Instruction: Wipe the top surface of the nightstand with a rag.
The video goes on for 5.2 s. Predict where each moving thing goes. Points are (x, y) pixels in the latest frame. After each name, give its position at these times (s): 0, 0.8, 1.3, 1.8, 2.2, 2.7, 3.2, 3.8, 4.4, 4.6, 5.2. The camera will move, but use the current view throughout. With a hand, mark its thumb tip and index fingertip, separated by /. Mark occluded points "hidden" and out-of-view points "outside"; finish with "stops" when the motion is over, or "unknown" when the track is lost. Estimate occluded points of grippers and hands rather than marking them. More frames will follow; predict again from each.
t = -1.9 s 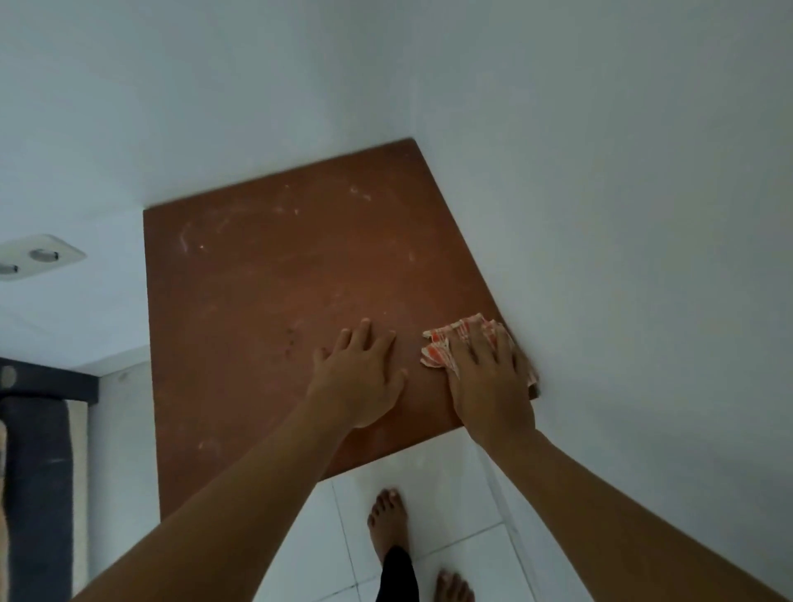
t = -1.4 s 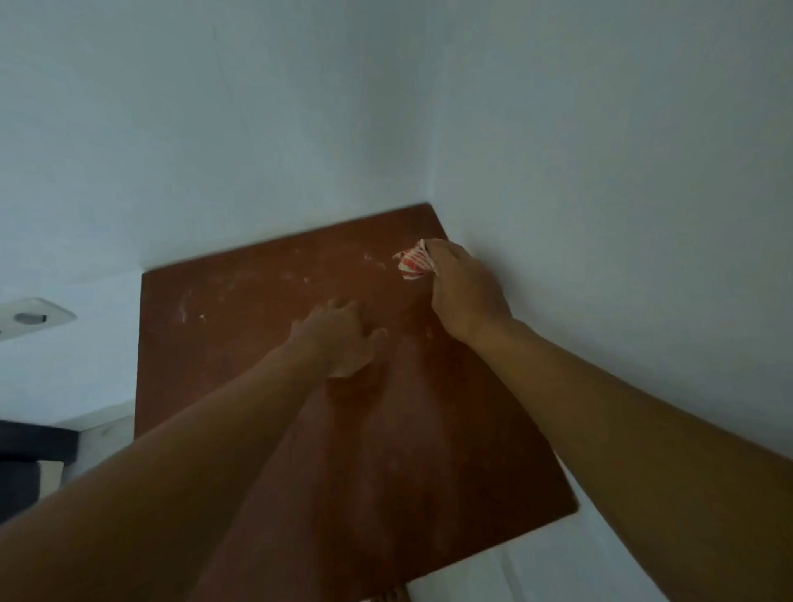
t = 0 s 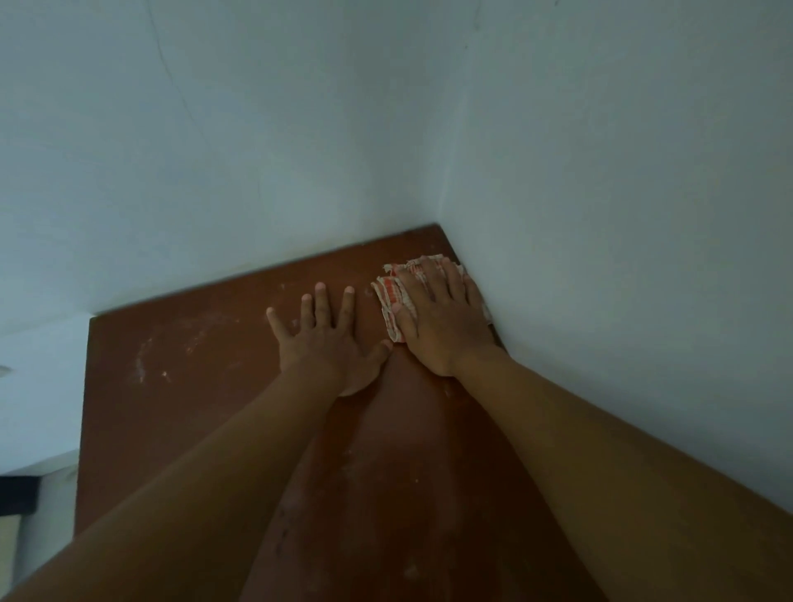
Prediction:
orange and white striped rag: (419, 293) (535, 537) outside (452, 380) (336, 242) (355, 269) (378, 325) (469, 577) outside (514, 596) (497, 461)
left hand: (389, 336)/(348, 283) (435, 506)/(395, 433) outside/(397, 506) (386, 435)/(344, 365) (329, 310)/(309, 271) (322, 308)/(306, 268) (329, 339)/(313, 299) (383, 557)/(354, 481) outside/(356, 559) (409, 588)/(380, 495) (438, 484)/(420, 422)
right hand: (401, 305)/(404, 266) (519, 562)/(514, 496) outside (483, 417)/(467, 354) (357, 259)/(342, 230) (335, 279)/(338, 246) (356, 344)/(360, 302) outside/(441, 541) outside outside/(537, 560) (481, 491)/(474, 427)

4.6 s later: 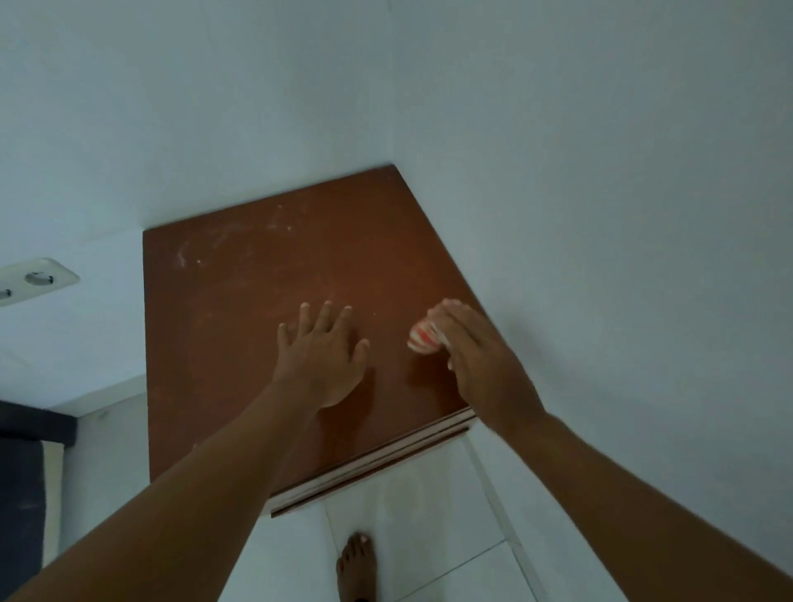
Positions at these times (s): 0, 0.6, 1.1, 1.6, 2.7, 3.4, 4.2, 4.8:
orange and white striped rag: (428, 335) (428, 293) (505, 478) (360, 324) (282, 211) (302, 265) (401, 469) (238, 245)
left hand: (365, 336)/(348, 301) (388, 302)/(377, 276) (376, 346)/(360, 319) (311, 315)/(296, 291) (245, 227)/(242, 209) (260, 266)/(251, 245) (248, 404)/(239, 368) (179, 286)/(177, 264)
right hand: (459, 345)/(439, 311) (417, 308)/(414, 277) (497, 487)/(468, 487) (390, 341)/(365, 300) (267, 209)/(283, 186) (286, 268)/(306, 239) (434, 505)/(400, 450) (256, 252)/(248, 226)

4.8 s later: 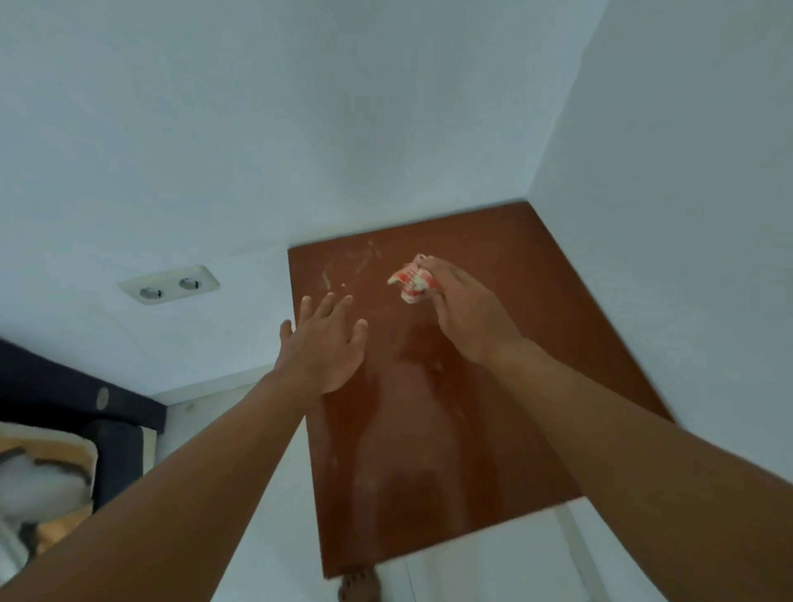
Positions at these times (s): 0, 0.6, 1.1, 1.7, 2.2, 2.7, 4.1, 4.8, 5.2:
orange and white striped rag: (414, 281) (382, 242) (388, 266) (440, 422) outside (426, 264) (501, 384) (455, 389) (340, 228)
left hand: (362, 318)/(349, 292) (331, 272)/(320, 252) (334, 273)/(323, 259) (355, 402)/(336, 372) (353, 451)/(332, 414) (368, 315)/(354, 290) (381, 384)/(361, 353) (330, 379)/(313, 353) (304, 301)/(291, 278)
right hand: (433, 290)/(423, 262) (354, 245)/(374, 226) (366, 280)/(373, 248) (424, 448)/(422, 400) outside/(530, 591) (449, 288)/(433, 255) (491, 412)/(478, 369) (484, 412)/(459, 369) (352, 243)/(342, 222)

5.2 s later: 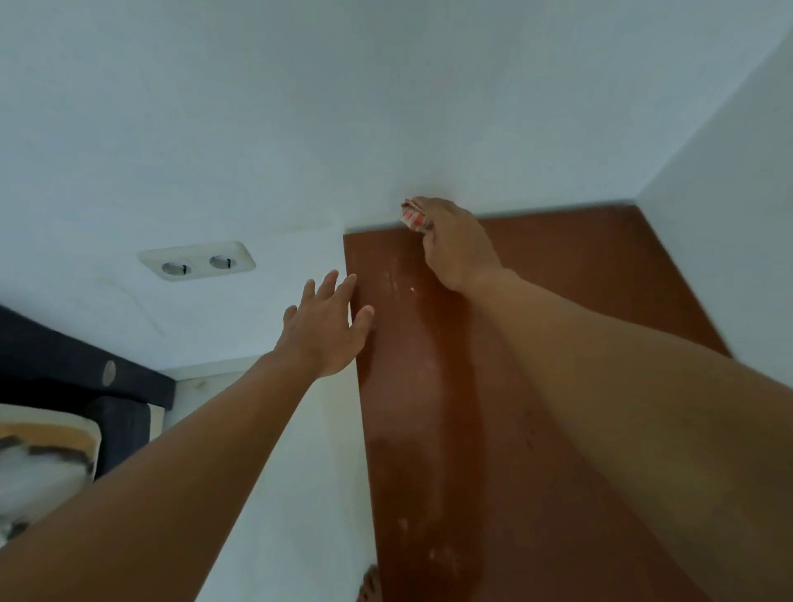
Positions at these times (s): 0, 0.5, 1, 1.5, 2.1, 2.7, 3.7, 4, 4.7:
orange and white striped rag: (416, 216) (425, 269) (475, 439) outside (391, 306) (386, 253) (402, 387) (423, 534) outside
left hand: (367, 305)/(350, 272) (367, 302)/(351, 264) (380, 403)/(358, 361) (391, 500)/(364, 446) (336, 399)/(317, 360) (389, 248)/(372, 226) (427, 397)/(391, 356) (456, 559)/(412, 497) outside
right hand: (431, 237)/(418, 208) (403, 283)/(399, 248) (453, 469)/(441, 407) outside (419, 331)/(388, 285) (459, 256)/(450, 236) (499, 383)/(484, 345) (531, 507)/(512, 455) (596, 550)/(571, 488)

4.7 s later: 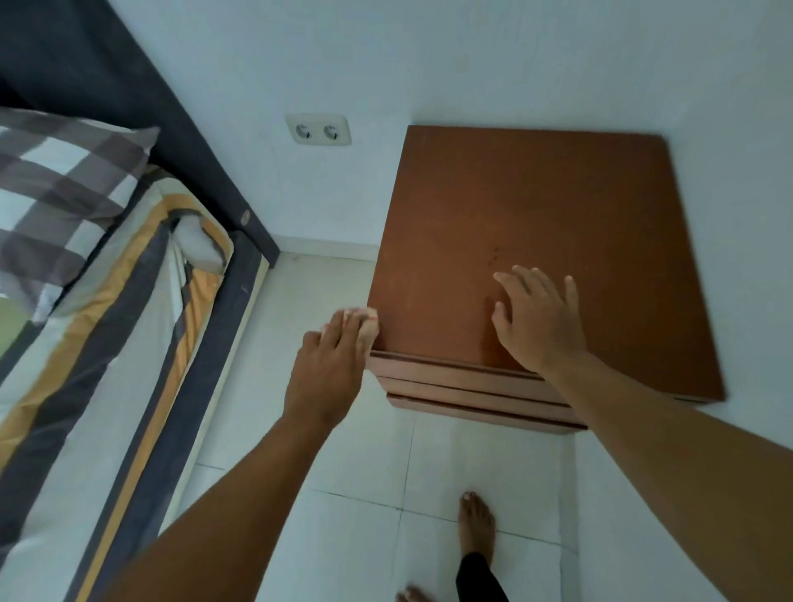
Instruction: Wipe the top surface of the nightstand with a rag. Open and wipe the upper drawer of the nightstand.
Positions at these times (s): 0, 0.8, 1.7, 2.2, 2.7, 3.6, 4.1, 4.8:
orange and white striped rag: (361, 325) (408, 317) (407, 265) (444, 120) (429, 141) (449, 272) (501, 458) (507, 456)
upper wooden nightstand drawer: (520, 386) (520, 386) (520, 386) (520, 386) (520, 386) (520, 386) (520, 386) (504, 380)
left hand: (357, 353)/(364, 322) (421, 334)/(416, 300) (399, 262)/(399, 261) (433, 126)/(429, 123) (442, 145)/(424, 129) (464, 291)/(446, 234) (403, 412)/(406, 386) (398, 397)/(382, 336)
right hand: (499, 302)/(500, 273) (495, 281)/(495, 255) (507, 269)/(504, 240) (488, 181)/(487, 163) (488, 175)/(487, 161) (445, 257)/(435, 262) (489, 413)/(507, 394) (484, 407)/(517, 359)

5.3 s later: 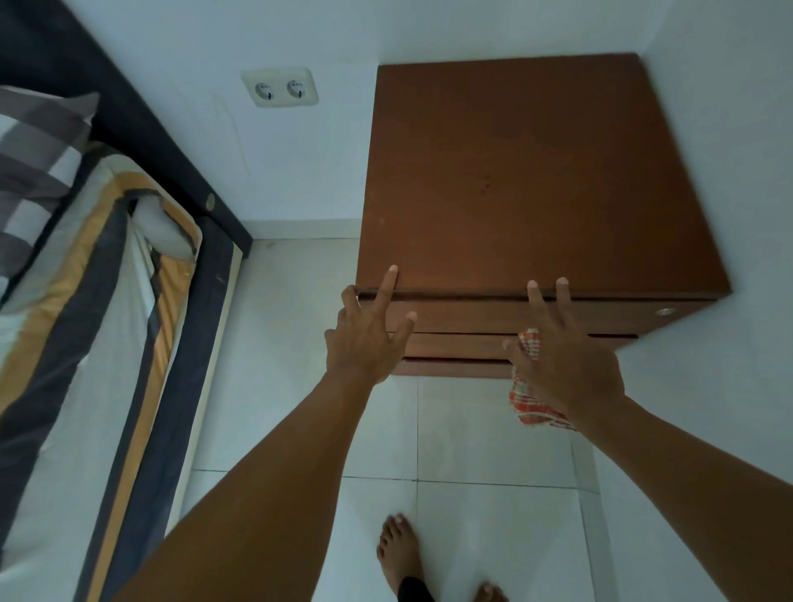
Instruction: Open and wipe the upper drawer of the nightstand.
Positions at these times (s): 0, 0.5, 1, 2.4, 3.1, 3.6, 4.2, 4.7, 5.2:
orange and white striped rag: (533, 387) (530, 388) (514, 376) (466, 333) (549, 337) (670, 327) (491, 324) (624, 337) (470, 346)
upper wooden nightstand drawer: (520, 315) (521, 333) (523, 336) (542, 339) (530, 339) (530, 342) (528, 349) stops
left hand: (413, 311)/(390, 265) (417, 306)/(390, 260) (412, 327)/(390, 277) (434, 351)/(399, 313) (440, 351)/(398, 314) (438, 352)/(398, 312) (418, 356)/(398, 312) (409, 362)/(398, 323) (415, 378)/(397, 326)
right hand: (512, 348)/(530, 298) (498, 333)/(535, 282) (490, 330)/(520, 288) (504, 352)/(502, 311) (563, 349)/(569, 312) (674, 347)/(690, 309) (511, 339)/(491, 299) (614, 338)/(620, 317) (471, 353)/(476, 329)

